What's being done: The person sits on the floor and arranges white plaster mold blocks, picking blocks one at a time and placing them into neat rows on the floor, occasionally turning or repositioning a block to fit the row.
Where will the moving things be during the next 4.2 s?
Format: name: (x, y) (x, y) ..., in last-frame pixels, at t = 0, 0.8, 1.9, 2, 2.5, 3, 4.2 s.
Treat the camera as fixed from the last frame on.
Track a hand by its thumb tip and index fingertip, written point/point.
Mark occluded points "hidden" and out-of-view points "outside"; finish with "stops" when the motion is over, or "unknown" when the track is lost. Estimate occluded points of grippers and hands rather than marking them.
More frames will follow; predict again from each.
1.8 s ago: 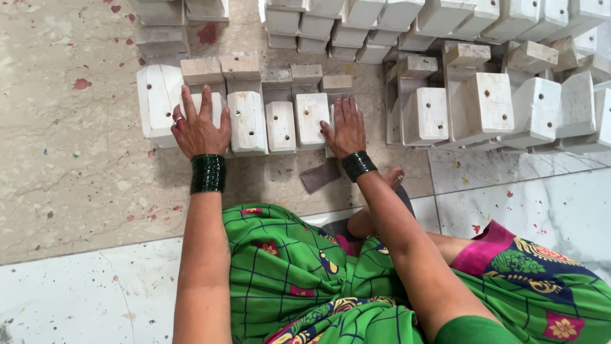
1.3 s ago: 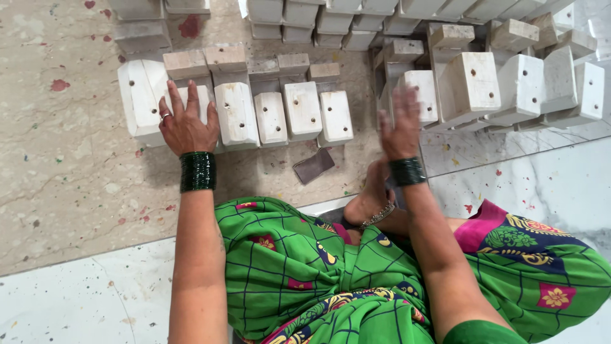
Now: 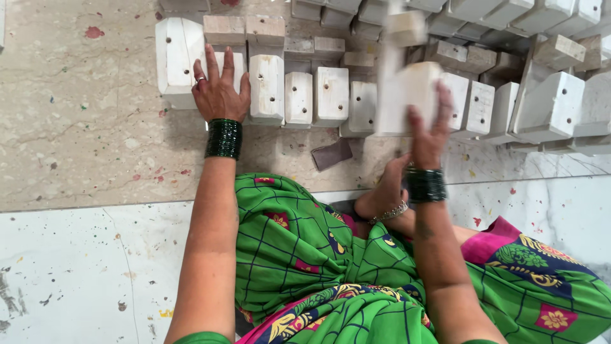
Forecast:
cream stained mold block: (411, 84) (309, 80) (303, 80) stops
white bevelled mold block: (452, 96) (452, 96) (452, 96) (452, 96) (452, 96) (452, 96) (438, 101)
left hand: (247, 75)/(228, 48) (248, 82)/(228, 55) (265, 93)/(225, 59) (265, 93)/(225, 60) (263, 93)/(224, 62) (261, 93)/(221, 61) (257, 86)/(222, 56)
right hand: (412, 111)/(439, 87) (293, 126)/(309, 80) (316, 122)/(330, 87) (329, 128)/(348, 94) (345, 105)/(356, 80) (324, 97)/(333, 70) (432, 100)/(465, 80)

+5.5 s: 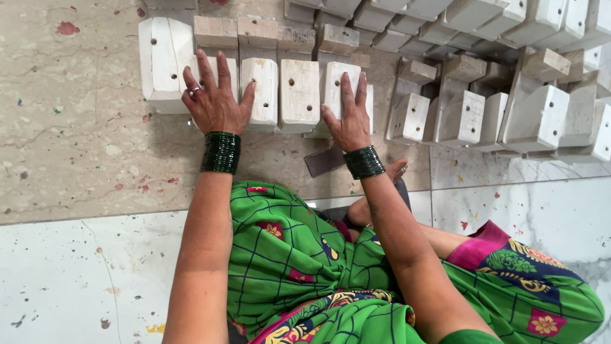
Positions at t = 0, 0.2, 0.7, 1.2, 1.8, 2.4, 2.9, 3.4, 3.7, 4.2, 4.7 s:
small narrow white mold block: (411, 110) (411, 110) (414, 104) (399, 103) (390, 102) stops
white scribbled mold block: (466, 111) (466, 111) (466, 111) (466, 111) (466, 111) (458, 107) (402, 91) (378, 95) (378, 95) (375, 97) (373, 96)
left hand: (251, 84)/(218, 52) (251, 84)/(217, 54) (247, 84)/(214, 54) (243, 85)/(210, 53) (239, 86)/(207, 55) (240, 82)/(209, 52) (237, 84)/(212, 51) (238, 84)/(214, 51) (240, 79)/(216, 48) (239, 91)/(215, 59) (224, 93)/(215, 74)
right hand: (323, 109)/(349, 72) (323, 117)/(345, 78) (393, 111)/(417, 96) (383, 122)/(404, 102) (436, 107)/(458, 88) (440, 121)/(468, 97) (384, 106)/(407, 81) (367, 112)/(373, 90) (366, 107)/(372, 84) (360, 103)/(368, 80) (358, 113)/(363, 93)

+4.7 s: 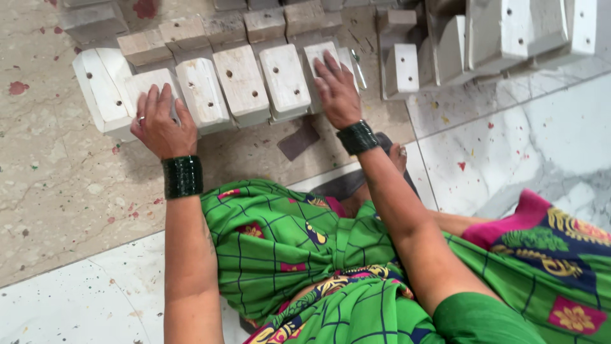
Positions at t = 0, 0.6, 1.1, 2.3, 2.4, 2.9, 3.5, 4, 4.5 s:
slim white mold block: (401, 62) (398, 60) (392, 81) (346, 50) stops
white chamfered mold block: (500, 31) (500, 31) (500, 31) (500, 31) (500, 31) (501, 23) (425, 58) (378, 57) hidden
right hand: (320, 84)/(319, 63) (383, 93)/(398, 68) (382, 113)/(396, 84) (353, 77)/(353, 56) (381, 64)/(392, 38) (480, 46)/(521, 10) (417, 85)/(436, 55) (384, 58)/(382, 51) outside

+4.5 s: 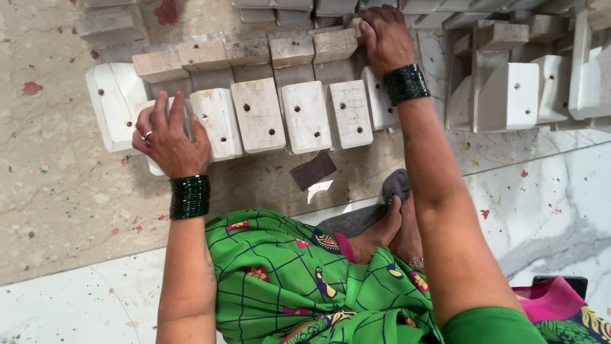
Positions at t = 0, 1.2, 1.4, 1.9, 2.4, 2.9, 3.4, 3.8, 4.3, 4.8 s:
white bevelled mold block: (304, 106) (304, 106) (304, 106) (304, 106) (304, 106) (304, 86) stops
white scribbled mold block: (348, 103) (348, 103) (348, 103) (349, 95) (348, 87) stops
left hand: (196, 122)/(182, 95) (198, 117)/(183, 92) (199, 118)/(184, 92) (201, 117)/(186, 92) (202, 117)/(187, 91) (203, 114)/(188, 89) (207, 112)/(192, 87) (210, 102)/(173, 79) (219, 98)/(178, 73) (215, 91)/(175, 70)
right hand: (364, 22)/(363, 13) (371, 82)/(392, 54) (406, 120)/(410, 108) (348, 148)/(334, 142) (315, 171)/(295, 165) (306, 153)/(290, 152) (280, 155)/(256, 147) (290, 157)/(263, 148) (285, 139)/(265, 131) (326, 156)/(307, 146)

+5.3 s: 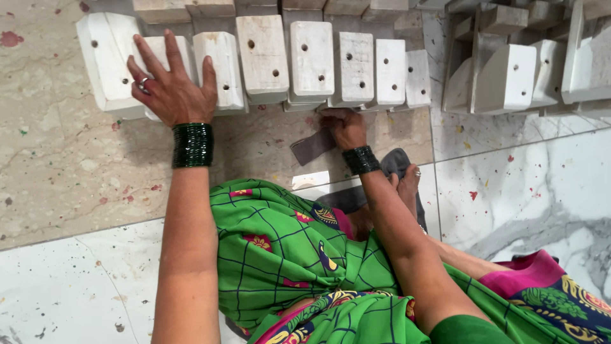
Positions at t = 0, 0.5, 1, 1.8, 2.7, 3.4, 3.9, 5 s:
bright white chamfered mold block: (506, 72) (506, 72) (506, 72) (506, 72) (474, 79) (425, 59) stops
small yellowed mold block: hidden hidden hidden hidden hidden (465, 83) (459, 83) (442, 66)
left hand: (205, 60)/(164, 30) (196, 65)/(157, 35) (189, 70)/(150, 40) (185, 68)/(149, 43) (197, 64)/(163, 34) (196, 68)/(163, 41) (190, 70)/(159, 40) (189, 65)/(158, 37)
right hand: (341, 122)/(323, 112) (366, 123)/(353, 113) (394, 91)/(418, 77) (408, 93)/(428, 73) (460, 98)/(502, 67) (413, 84)/(424, 59) (436, 103)/(471, 90) (433, 88)/(440, 72)

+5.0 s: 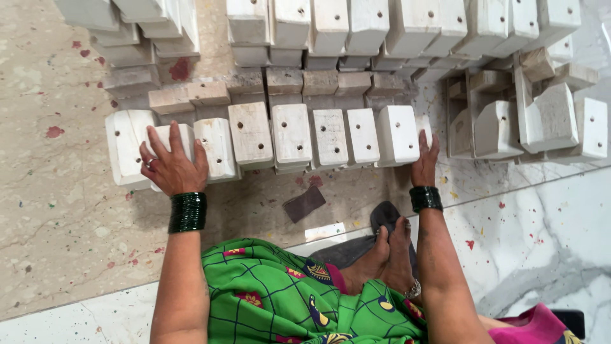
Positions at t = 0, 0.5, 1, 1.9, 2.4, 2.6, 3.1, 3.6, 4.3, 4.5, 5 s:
left hand: (198, 142)/(173, 123) (204, 138)/(179, 118) (220, 136)/(187, 114) (258, 156)/(230, 123) (260, 157)/(232, 122) (258, 156)/(231, 121) (257, 158)/(223, 119) (231, 124)/(224, 123) (230, 128)/(217, 110) (219, 133)/(209, 113) (217, 139)/(205, 120)
right hand: (418, 145)/(423, 130) (426, 147)/(440, 133) (384, 201)/(387, 183) (391, 227)/(402, 206) (388, 221)/(397, 204) (388, 212)/(401, 200) (382, 211)/(396, 194) (382, 204)/(388, 188) (443, 187)/(469, 185) (490, 184)/(532, 183) (539, 119)/(574, 107)

